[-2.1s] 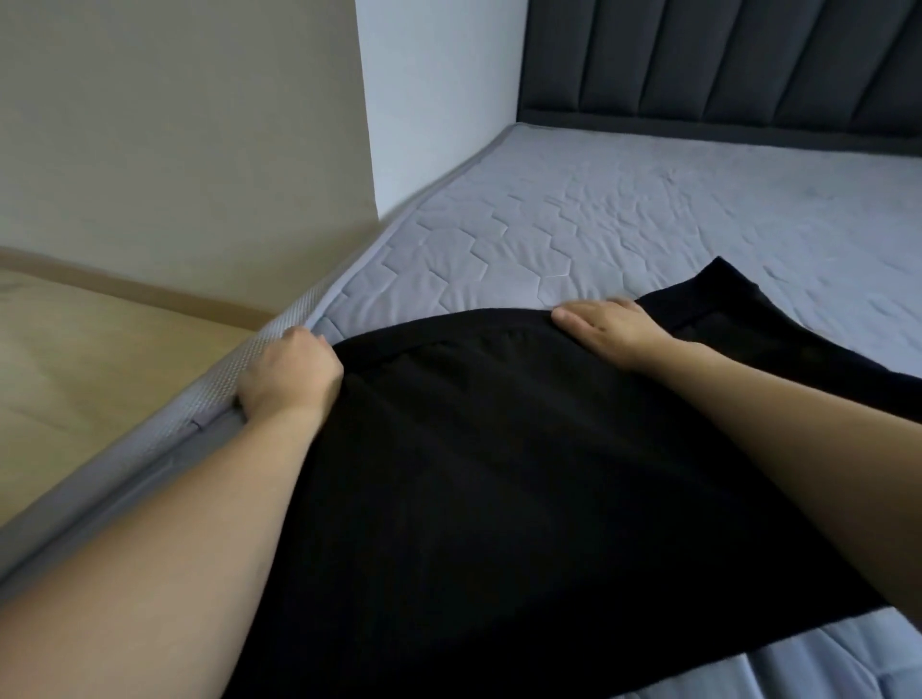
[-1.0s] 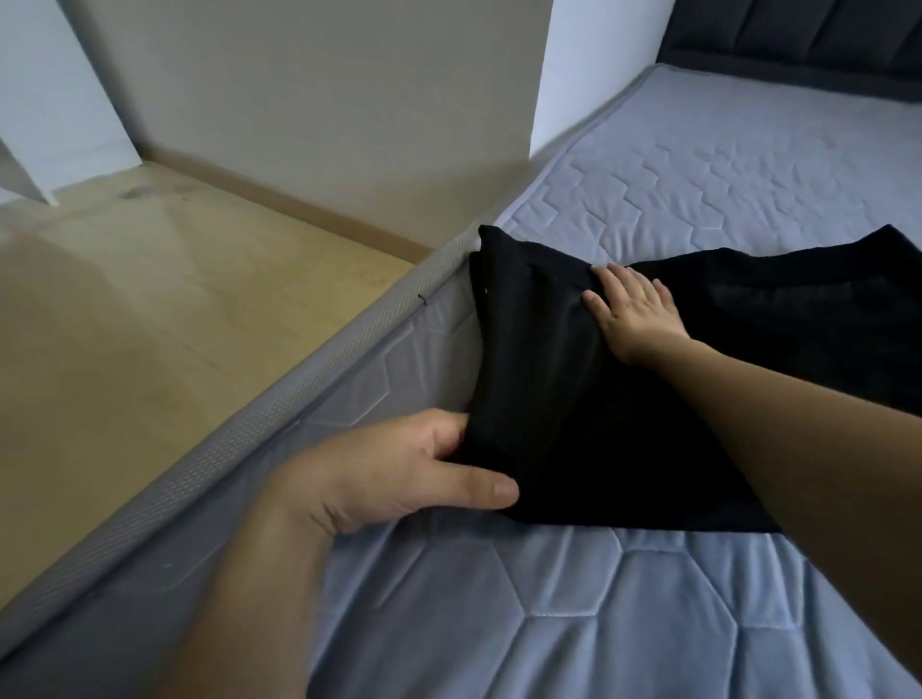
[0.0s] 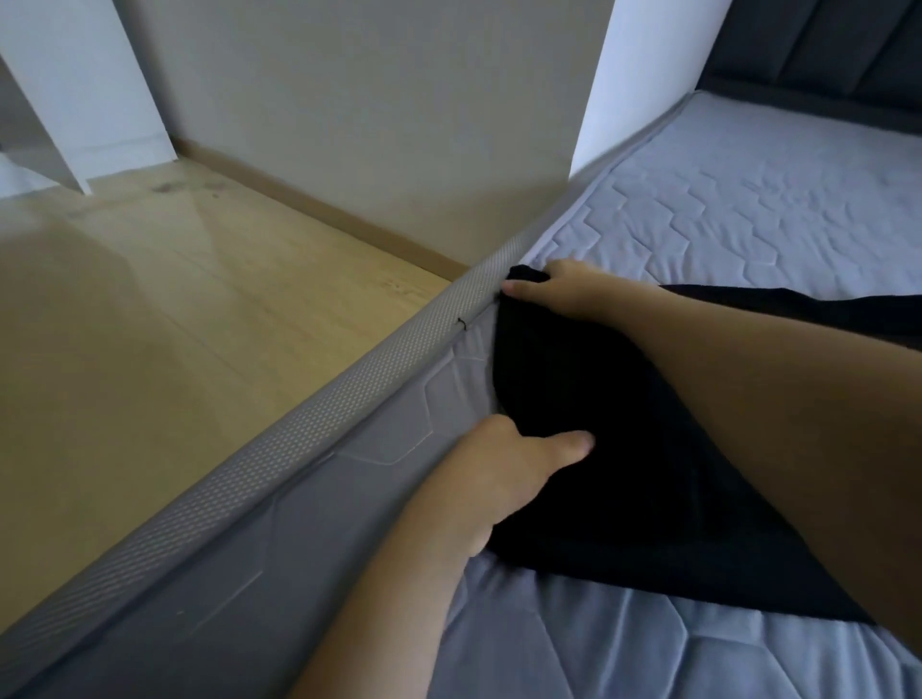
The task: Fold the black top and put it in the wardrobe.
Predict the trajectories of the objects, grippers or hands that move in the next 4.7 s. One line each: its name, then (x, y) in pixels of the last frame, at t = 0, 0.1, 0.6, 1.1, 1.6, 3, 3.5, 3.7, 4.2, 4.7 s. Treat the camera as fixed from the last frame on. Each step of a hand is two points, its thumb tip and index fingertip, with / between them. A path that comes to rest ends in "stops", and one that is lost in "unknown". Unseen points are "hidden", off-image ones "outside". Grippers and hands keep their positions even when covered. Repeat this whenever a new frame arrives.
black top: (663, 461) (663, 461) outside hidden outside outside outside outside hidden hidden
left hand: (596, 432)/(544, 442) (585, 441)/(547, 442) outside unknown
right hand: (502, 280)/(544, 284) (512, 263)/(544, 283) outside unknown

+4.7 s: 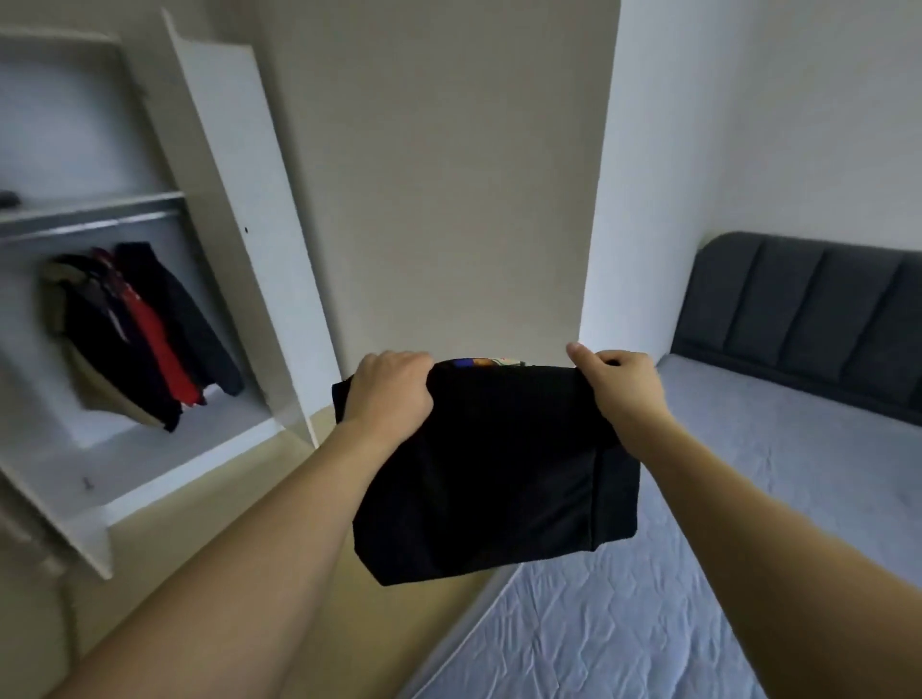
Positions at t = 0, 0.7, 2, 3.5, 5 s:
black top: (493, 464) (60, 304) (33, 178) (78, 200) (36, 166)
left hand: (400, 389)/(413, 390) (6, 246)/(23, 247) outside (61, 189)/(51, 190) (120, 144)/(119, 136)
right hand: (570, 342)/(608, 386) (183, 213)/(196, 241) (63, 129)/(74, 145) (84, 180)/(96, 179) (142, 149)/(150, 133)

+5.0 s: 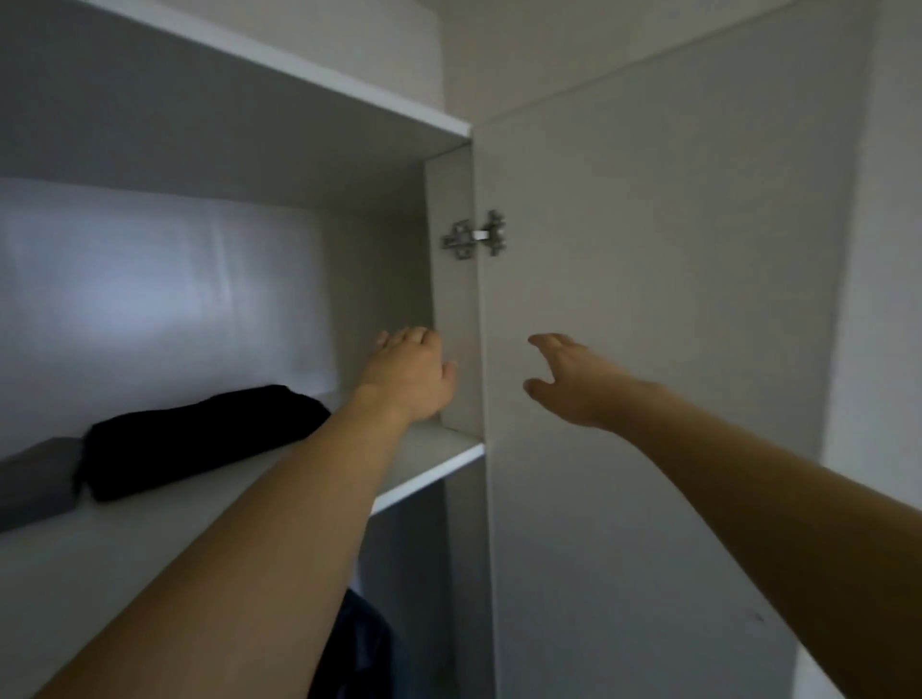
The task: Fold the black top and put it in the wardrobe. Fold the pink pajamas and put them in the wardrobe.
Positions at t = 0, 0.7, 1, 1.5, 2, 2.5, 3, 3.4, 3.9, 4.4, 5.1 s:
left hand: (449, 361)/(430, 335) outside unknown
right hand: (523, 377)/(531, 330) outside unknown

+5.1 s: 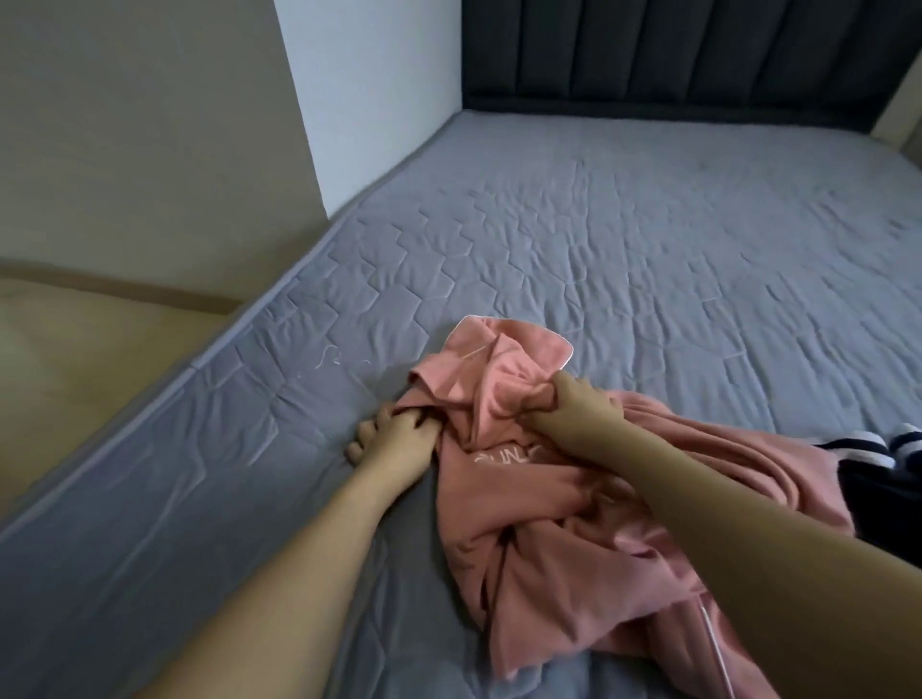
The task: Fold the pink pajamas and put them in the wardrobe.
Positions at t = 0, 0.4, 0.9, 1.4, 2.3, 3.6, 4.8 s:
pink pajama shirt: (576, 519) (639, 575) (840, 646) (826, 524) hidden (631, 104) (634, 533)
left hand: (434, 414)/(422, 411) (319, 304)/(334, 312) (302, 165)/(237, 77) (471, 234)/(498, 276) unknown
right hand: (517, 408)/(542, 395) (599, 347)/(605, 329) outside outside (715, 240)/(706, 176) outside (800, 481)/(823, 441)

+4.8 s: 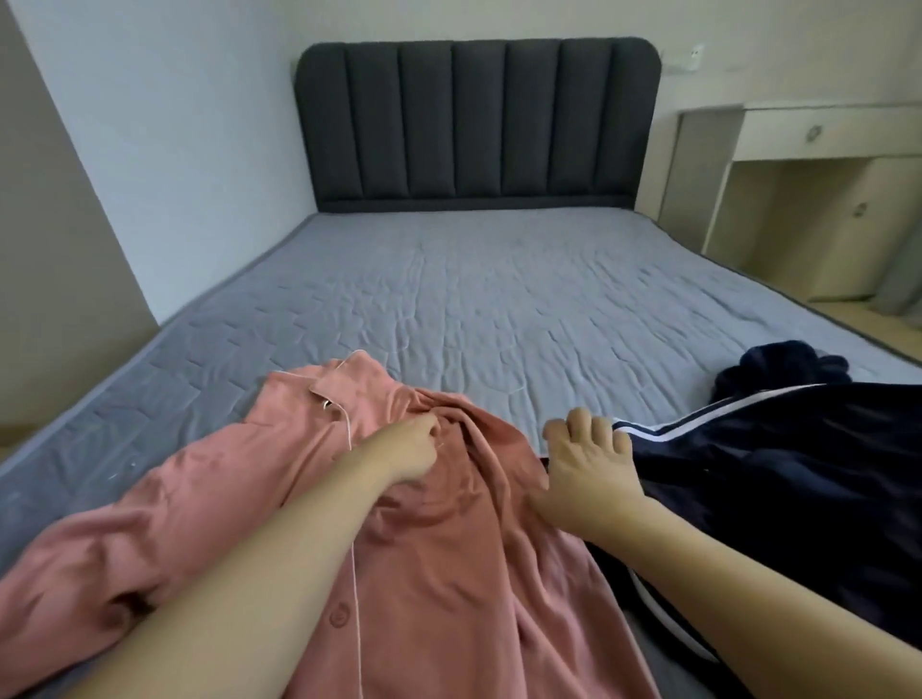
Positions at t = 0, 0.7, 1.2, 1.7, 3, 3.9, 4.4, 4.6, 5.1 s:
pink pajama shirt: (403, 562) (350, 479) (367, 456) (416, 432) (361, 510) (210, 524) (199, 543) (337, 539) (350, 603)
left hand: (430, 437)/(438, 439) (484, 353)/(474, 367) (529, 374)/(511, 383) (568, 366)/(556, 377) (20, 572)/(38, 556) outside outside outside outside
right hand: (530, 481)/(549, 446) (676, 328)/(692, 326) (687, 379)/(704, 375) (706, 332)/(737, 329) (193, 490)/(224, 462) (180, 444)/(199, 433) (161, 463)/(185, 430) (175, 494)/(213, 442) (482, 646)/(505, 636)

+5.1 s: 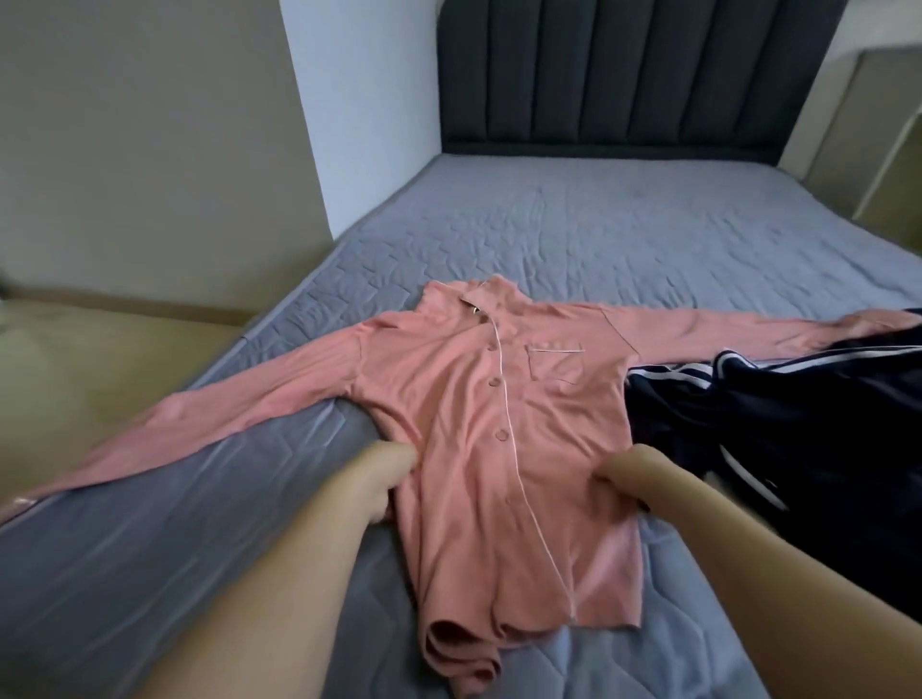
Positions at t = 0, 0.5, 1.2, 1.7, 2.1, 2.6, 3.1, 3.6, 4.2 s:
pink pajama shirt: (497, 440) (504, 431) (518, 450) (521, 465) (512, 456) (486, 474) (486, 420) (481, 403) (489, 442)
left hand: (413, 465)/(424, 470) (364, 495)/(363, 499) (584, 682)/(558, 590) (461, 697)/(426, 628) unknown
right hand: (597, 475)/(611, 477) (667, 437)/(629, 429) (775, 525)/(721, 506) (671, 508)/(665, 475) (495, 488)/(509, 445) (499, 407)/(531, 386) (514, 328)/(522, 327) (526, 303)/(523, 300) (496, 338)/(511, 327)

